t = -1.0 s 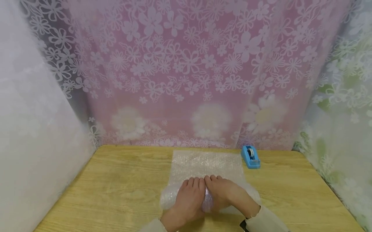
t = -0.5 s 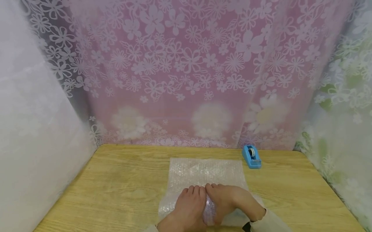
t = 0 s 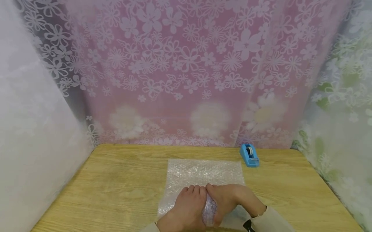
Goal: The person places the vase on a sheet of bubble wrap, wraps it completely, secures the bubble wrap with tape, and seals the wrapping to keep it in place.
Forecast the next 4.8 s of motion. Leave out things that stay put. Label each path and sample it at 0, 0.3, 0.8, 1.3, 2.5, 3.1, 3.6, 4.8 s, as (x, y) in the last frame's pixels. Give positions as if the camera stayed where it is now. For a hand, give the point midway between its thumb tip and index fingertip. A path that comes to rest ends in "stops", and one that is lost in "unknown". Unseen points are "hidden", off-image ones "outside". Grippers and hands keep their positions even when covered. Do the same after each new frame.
purple and blue vase: (210, 208) (209, 208) (209, 206) (210, 204) (208, 202) (208, 200) (207, 197) (208, 202)
right hand: (213, 209) (212, 209) (211, 207) (212, 200) (209, 201) (210, 197) (209, 200) (211, 209)

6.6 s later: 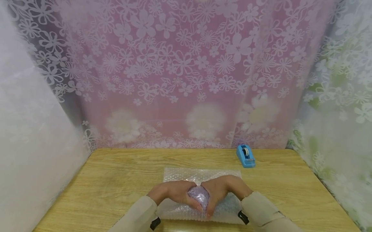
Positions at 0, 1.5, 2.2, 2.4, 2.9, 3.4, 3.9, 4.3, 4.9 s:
right hand: (207, 204) (203, 200) (204, 198) (203, 197) (205, 194) (208, 191) (208, 190) (209, 190) (207, 194)

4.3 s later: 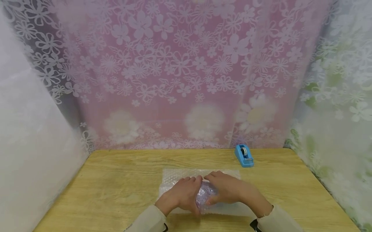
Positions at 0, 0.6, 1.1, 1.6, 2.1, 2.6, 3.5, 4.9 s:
clear bubble wrap sheet: (206, 193) (205, 191) (205, 190) (206, 189) (205, 188) (205, 188) (204, 186) (201, 185)
purple and blue vase: (207, 196) (204, 195) (204, 193) (204, 191) (202, 189) (202, 188) (200, 188) (201, 184)
left hand: (205, 200) (202, 197) (203, 195) (205, 193) (205, 190) (205, 188) (200, 187) (202, 185)
right hand: (208, 190) (206, 194) (203, 193) (204, 191) (203, 190) (203, 190) (205, 191) (202, 185)

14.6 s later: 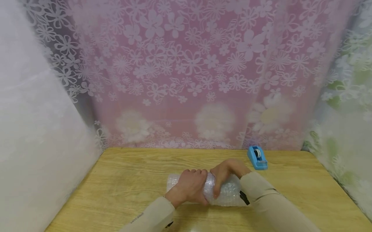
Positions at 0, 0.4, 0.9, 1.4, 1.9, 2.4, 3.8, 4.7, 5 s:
clear bubble wrap sheet: (209, 189) (211, 189) (215, 184) (214, 182) (212, 180) (209, 177) (210, 186) (214, 184) (214, 184)
purple and blue vase: (210, 188) (211, 187) (212, 184) (209, 182) (210, 180) (209, 177) (210, 185) stops
left hand: (210, 189) (211, 188) (212, 184) (210, 181) (211, 180) (212, 176) (211, 185) stops
right hand: (216, 189) (213, 181) (213, 182) (213, 184) (215, 183) (213, 180) (213, 187) (212, 181) (214, 181)

